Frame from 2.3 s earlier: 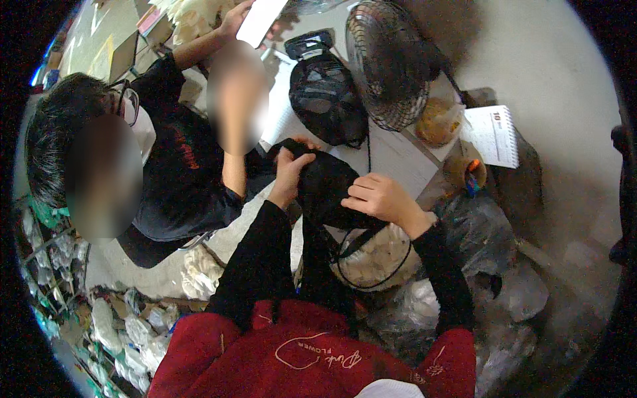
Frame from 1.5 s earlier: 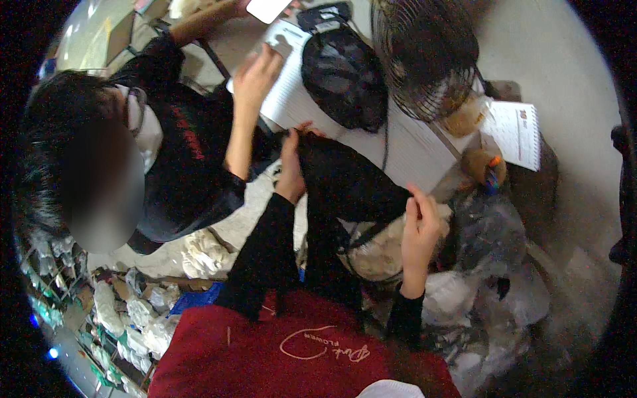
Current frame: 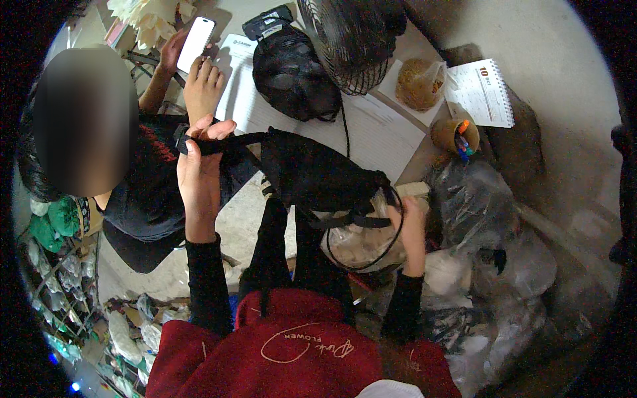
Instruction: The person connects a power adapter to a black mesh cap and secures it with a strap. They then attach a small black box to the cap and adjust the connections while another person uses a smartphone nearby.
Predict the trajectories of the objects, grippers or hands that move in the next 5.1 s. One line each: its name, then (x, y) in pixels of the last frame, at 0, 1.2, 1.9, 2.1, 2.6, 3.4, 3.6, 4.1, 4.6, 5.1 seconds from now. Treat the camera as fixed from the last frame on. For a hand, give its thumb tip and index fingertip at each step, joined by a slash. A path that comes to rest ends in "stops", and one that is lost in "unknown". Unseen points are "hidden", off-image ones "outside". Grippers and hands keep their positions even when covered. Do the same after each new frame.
black waist pouch with strap: (317, 174) (298, 167) (290, 176) stops
black mesh cap with camera box: (294, 72) (294, 72) (292, 104) (296, 110) (294, 118) (298, 133) (299, 133) (290, 119) (293, 114) (293, 112)
small black camera cover: (267, 18) (267, 18) (280, 58) (281, 65) (283, 68) (295, 65) (314, 81) hidden hidden hidden
left hand: (184, 140)/(208, 118) (272, 149)/(264, 131) (249, 56)/(254, 53) (258, 55)/(267, 62) (256, 59)/(266, 63) (267, 57)/(273, 60) (294, 59)/(297, 69) (224, 98)/(216, 89) (218, 85)/(218, 84) (217, 81)/(219, 82)
right hand: (393, 208)/(398, 202) (260, 32)/(273, 1) (270, 77)/(257, 33) (275, 85)/(255, 39) (270, 92)/(263, 35) (249, 116)/(266, 69) (251, 104)/(269, 72) (239, 65)/(240, 44) (245, 53)/(241, 42) (246, 52)/(243, 40)

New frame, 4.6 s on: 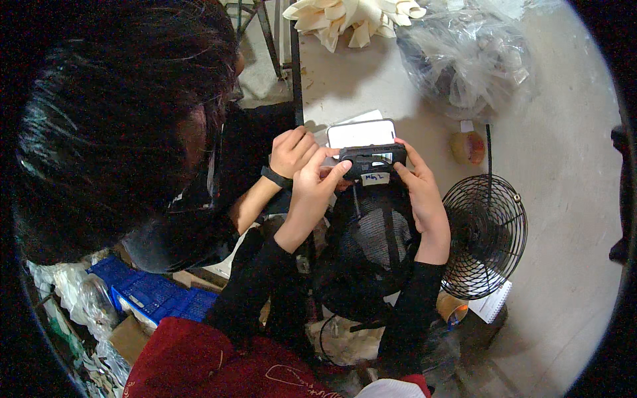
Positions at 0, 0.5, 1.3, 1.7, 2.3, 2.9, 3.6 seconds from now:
black mesh cap with camera box: (370, 229) (369, 224) (367, 220) (367, 215) stops
left hand: (347, 164)/(342, 156) (346, 156)/(342, 153) (345, 151)/(340, 148) (352, 140)/(348, 141) (351, 139)/(345, 141) stops
right hand: (394, 165)/(392, 141) (392, 159)/(393, 137) (389, 154)/(388, 135) (397, 147)/(399, 127) (394, 148)/(394, 129) stops

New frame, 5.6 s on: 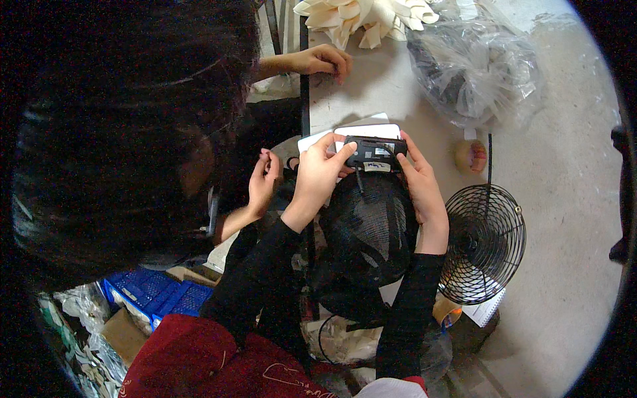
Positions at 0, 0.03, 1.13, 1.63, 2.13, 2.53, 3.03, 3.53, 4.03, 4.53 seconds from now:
black waist pouch with strap: (350, 299) (350, 299) (350, 299) (350, 299) (358, 297) (356, 292) (342, 279) (331, 281) (343, 315) (323, 338)
black mesh cap with camera box: (368, 218) (368, 218) (393, 222) (390, 222) (420, 307) stops
left hand: (352, 144)/(347, 143) (353, 145)/(347, 143) (364, 148)/(357, 144) (352, 150)/(344, 143) (339, 271)/(342, 261) (348, 259)/(331, 235) (331, 234)/(317, 212) (300, 223)/(296, 206) (303, 312)/(305, 305) (293, 352)/(297, 350)
right hand: (398, 154)/(400, 131) (398, 154)/(400, 131) (400, 292)/(412, 277) (381, 322)/(393, 315) (372, 318)/(384, 310) (365, 306)/(372, 300) (390, 328)/(393, 324) (395, 317)/(395, 316) (381, 301)/(382, 307) (398, 323)/(409, 324)

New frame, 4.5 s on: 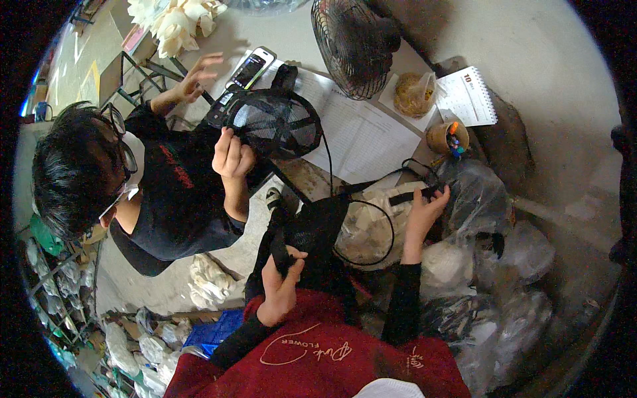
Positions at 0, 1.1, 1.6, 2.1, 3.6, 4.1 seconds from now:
black waist pouch with strap: (317, 231) (243, 294) (167, 320) (139, 300) (114, 264) (106, 256)
left hand: (298, 260)/(299, 256) (177, 328)/(180, 322) (123, 317)/(126, 312) (107, 295)/(108, 290) (72, 289)/(73, 287) (66, 279)/(66, 276)
right hand: (419, 189)/(434, 183) (459, 202)/(450, 164) (287, 316)/(271, 303) (205, 324)/(199, 310) (173, 216)/(173, 213) (156, 221)/(153, 216)

